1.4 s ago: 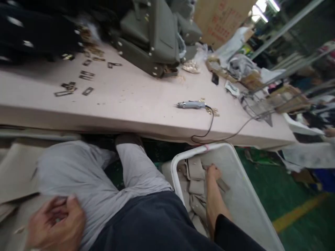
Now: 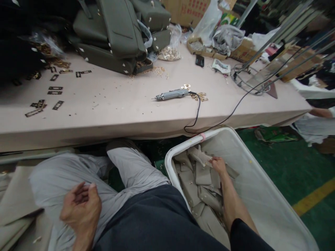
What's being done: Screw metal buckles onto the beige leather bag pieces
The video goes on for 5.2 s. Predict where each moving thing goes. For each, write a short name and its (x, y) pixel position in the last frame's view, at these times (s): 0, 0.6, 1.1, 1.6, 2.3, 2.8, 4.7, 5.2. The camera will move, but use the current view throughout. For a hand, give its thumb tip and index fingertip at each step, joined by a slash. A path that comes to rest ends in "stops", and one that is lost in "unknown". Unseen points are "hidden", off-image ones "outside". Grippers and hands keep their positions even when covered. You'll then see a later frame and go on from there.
beige leather bag: (202, 158) (148, 189) (3, 228) (80, 230) (90, 212) (102, 202) hidden hidden
left hand: (100, 181)/(90, 179) (169, 232)/(149, 177) (36, 242)/(43, 244) (48, 228)/(50, 224) (58, 192)/(72, 187) (78, 186)/(79, 183) unknown
right hand: (210, 161)/(212, 164) (148, 180)/(155, 187) outside (96, 184)/(89, 173) (119, 170)/(98, 174) (119, 164)/(105, 168) (141, 142)/(138, 136) (205, 98)/(204, 97)

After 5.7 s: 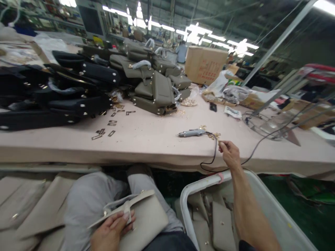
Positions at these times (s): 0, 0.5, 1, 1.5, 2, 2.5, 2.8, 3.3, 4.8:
beige leather bag: hidden (131, 235) (127, 240) (127, 241) (128, 241) (130, 240) (128, 242) (130, 241) (133, 239)
gold metal buckle: (220, 142) (133, 204) (124, 211) (124, 213) (126, 212) (128, 215) (126, 213) (128, 209) (130, 202)
right hand: (221, 143)/(220, 144) (134, 210)/(132, 198) (125, 210)/(127, 208) (122, 211)/(126, 210) (123, 208)/(127, 208) (126, 209)/(128, 211) (130, 216)/(124, 213) (131, 210)/(128, 213) (129, 199)/(134, 207)

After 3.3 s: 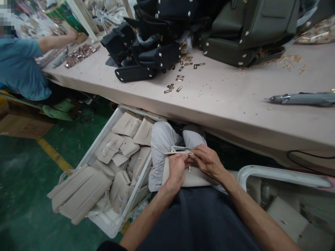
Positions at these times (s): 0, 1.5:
left hand: (189, 156)/(190, 158) (194, 153)/(196, 149)
right hand: (193, 156)/(190, 157) (193, 148)/(195, 155)

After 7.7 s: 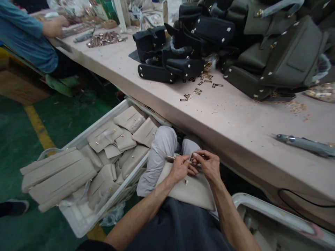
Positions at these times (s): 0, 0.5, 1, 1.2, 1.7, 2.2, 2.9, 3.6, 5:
beige leather bag: (189, 187) (188, 187) (188, 187) (187, 186) (187, 187) (187, 187) (191, 185) (195, 178) (194, 175)
right hand: (194, 154)/(194, 154) (192, 154)/(193, 154) (193, 154)/(193, 153) (195, 155)/(193, 154) (194, 155)/(193, 155) (194, 155)/(193, 155) (192, 156)/(191, 155) (314, 136)/outside unknown

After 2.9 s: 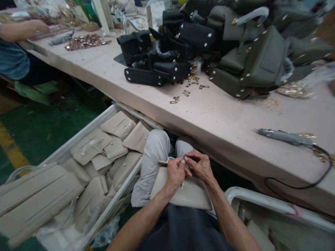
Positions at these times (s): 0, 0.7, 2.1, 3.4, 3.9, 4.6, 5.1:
beige leather bag: (184, 188) (188, 180) (186, 177) (187, 177) (187, 178) (180, 188) (179, 187)
grey corded electric screwdriver: (287, 137) (279, 133) hidden (265, 113) (265, 113) (261, 129) (216, 148)
right hand: (183, 159)/(182, 158) (281, 129)/(298, 138) unknown

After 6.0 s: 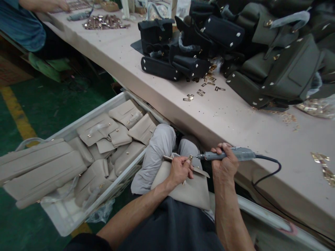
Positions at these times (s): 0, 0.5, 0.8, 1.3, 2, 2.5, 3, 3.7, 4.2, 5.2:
beige leather bag: (184, 185) (183, 186) (183, 186) (182, 188) (186, 184) (188, 183) (191, 178) (191, 179) (190, 180) (188, 183)
grey corded electric screwdriver: (228, 155) (228, 156) (221, 157) (214, 153) (228, 153) (289, 128) (273, 122) (273, 122) (273, 123) (291, 129)
right hand: (223, 144)/(227, 147) (220, 145)/(223, 147) (200, 151)/(204, 150) (193, 151)/(197, 152) (210, 151)/(213, 150) (290, 118)/(297, 123) (275, 115)/(282, 123) (274, 115)/(281, 122) (274, 116)/(281, 123) (287, 122)/(295, 126)

